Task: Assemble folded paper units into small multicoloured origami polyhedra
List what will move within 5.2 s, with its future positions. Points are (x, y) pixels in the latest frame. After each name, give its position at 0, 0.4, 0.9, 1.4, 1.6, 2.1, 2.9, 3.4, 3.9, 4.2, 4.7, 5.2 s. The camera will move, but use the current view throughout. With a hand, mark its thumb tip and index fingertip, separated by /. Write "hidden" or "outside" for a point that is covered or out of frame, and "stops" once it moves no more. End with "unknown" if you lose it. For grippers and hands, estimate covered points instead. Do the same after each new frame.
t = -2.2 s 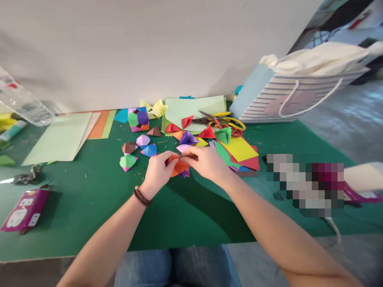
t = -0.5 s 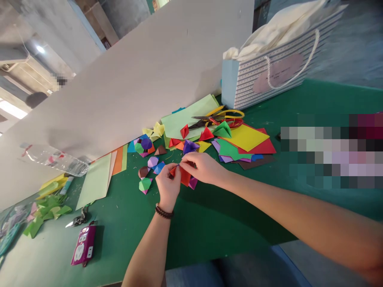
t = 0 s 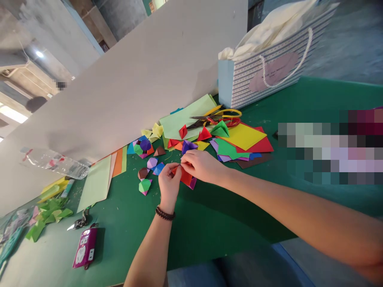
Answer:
right hand: (185, 163)/(186, 169) (184, 164)/(186, 169) (183, 165)/(185, 171) (183, 166)/(185, 171) (183, 167)/(185, 172) (184, 165)/(186, 170) (185, 172)/(179, 167) (186, 169)/(177, 163) (187, 171)/(177, 164) (182, 166)/(178, 165) (182, 166)/(178, 165) (184, 166)/(181, 170)

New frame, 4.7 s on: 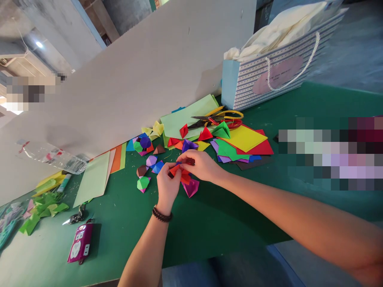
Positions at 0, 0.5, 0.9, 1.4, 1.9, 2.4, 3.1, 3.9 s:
right hand: (181, 165)/(178, 163) (184, 165)/(181, 168) (185, 167)/(180, 170) (180, 166)/(180, 172) (180, 160)/(179, 164) (184, 164)/(186, 168) (185, 165)/(187, 168) (185, 167)/(184, 171)

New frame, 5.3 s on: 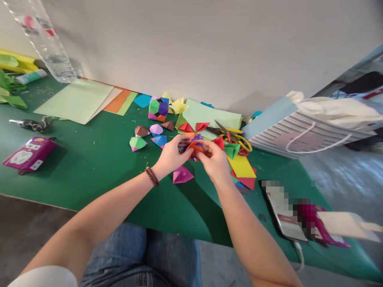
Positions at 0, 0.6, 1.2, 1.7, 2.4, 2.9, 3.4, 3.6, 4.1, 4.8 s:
orange and purple origami piece: (194, 146) (193, 148) (194, 145) (193, 146) (192, 157) (192, 159) (192, 162) (192, 162) (191, 165) (191, 161)
left hand: (191, 150)/(193, 142) (189, 153)/(189, 147) (194, 150)/(188, 155) (190, 149)/(187, 153) (186, 153)/(184, 160) (188, 153)/(185, 160) (189, 154)/(188, 162) (188, 154)/(188, 162) (188, 156)/(189, 164) (190, 151)/(186, 159)
right hand: (194, 151)/(195, 142) (194, 150)/(195, 143) (195, 148)/(200, 147) (191, 149)/(197, 149) (192, 151)/(192, 148) (193, 152)/(192, 148) (194, 154)/(195, 158) (197, 153)/(194, 155) (193, 157)/(194, 160) (195, 152)/(194, 156)

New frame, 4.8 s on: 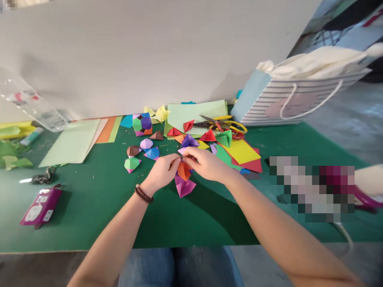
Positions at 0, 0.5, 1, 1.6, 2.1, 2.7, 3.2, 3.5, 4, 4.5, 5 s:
orange and purple origami piece: (184, 168) (182, 165) (182, 165) (182, 165) (179, 165) (178, 160) (181, 156) (184, 157) (183, 161) stops
left hand: (179, 159)/(179, 168) (176, 159)/(179, 162) (177, 157)/(178, 163) (177, 158)/(178, 162) (175, 159)/(178, 160) (174, 155)/(175, 149) (172, 149)/(184, 144) (183, 157)/(184, 148) (186, 164)/(184, 153) (181, 163)/(183, 153) (180, 161)/(184, 157)
right hand: (184, 159)/(185, 163) (185, 157)/(184, 160) (185, 154)/(182, 158) (185, 156)/(185, 161) (183, 158)/(183, 163) (181, 157)/(176, 159) (188, 149)/(183, 150) (189, 151)/(183, 150) (189, 158)/(184, 158) (188, 160)/(184, 161) (186, 158)/(181, 154)

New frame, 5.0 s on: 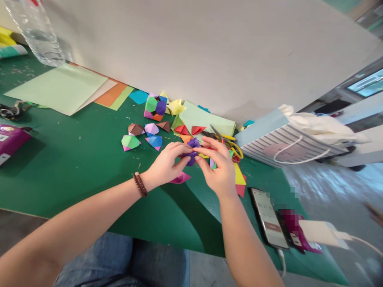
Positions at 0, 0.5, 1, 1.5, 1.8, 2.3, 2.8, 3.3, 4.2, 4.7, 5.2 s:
orange and purple origami piece: (192, 157) (190, 159) (191, 159) (190, 160) (197, 153) (189, 154) (189, 165) stops
left hand: (189, 158)/(195, 155) (189, 157)/(190, 157) (189, 158)/(190, 159) (192, 157)/(191, 158) (194, 157)/(196, 148) (190, 154)/(190, 152) (184, 158)/(184, 165) (182, 160)/(183, 166) (183, 159)/(184, 165) (189, 158)/(189, 164) (186, 160)/(190, 164)
right hand: (197, 157)/(194, 150) (196, 156)/(194, 155) (196, 156)/(194, 157) (196, 155)/(195, 156) (204, 148)/(203, 150) (195, 155)/(192, 151) (193, 156)/(191, 158) (192, 159)/(190, 161) (196, 155)/(190, 157) (196, 159)/(191, 156) (194, 159)/(190, 160)

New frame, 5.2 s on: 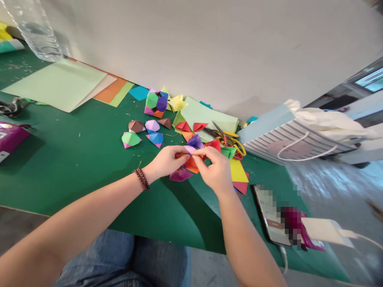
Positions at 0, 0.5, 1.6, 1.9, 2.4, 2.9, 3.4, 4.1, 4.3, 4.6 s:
orange and purple origami piece: (190, 163) (190, 166) (189, 165) (188, 163) (186, 159) (187, 157) (190, 148) (194, 150) (196, 150) (190, 149)
left hand: (188, 157)/(191, 161) (184, 159)/(187, 166) (184, 155)/(184, 161) (184, 155)/(185, 157) (180, 154)/(181, 157) (183, 151)/(182, 154) (187, 148)/(191, 153) (191, 153)/(196, 153) (194, 154)/(199, 153) (188, 146)/(191, 145)
right hand: (195, 156)/(191, 157) (193, 156)/(192, 159) (190, 156)/(189, 157) (192, 155)/(191, 158) (187, 155)/(183, 153) (187, 151)/(181, 152) (195, 146)/(187, 145) (201, 143)/(196, 148) (203, 143)/(197, 149) (198, 144)/(193, 139)

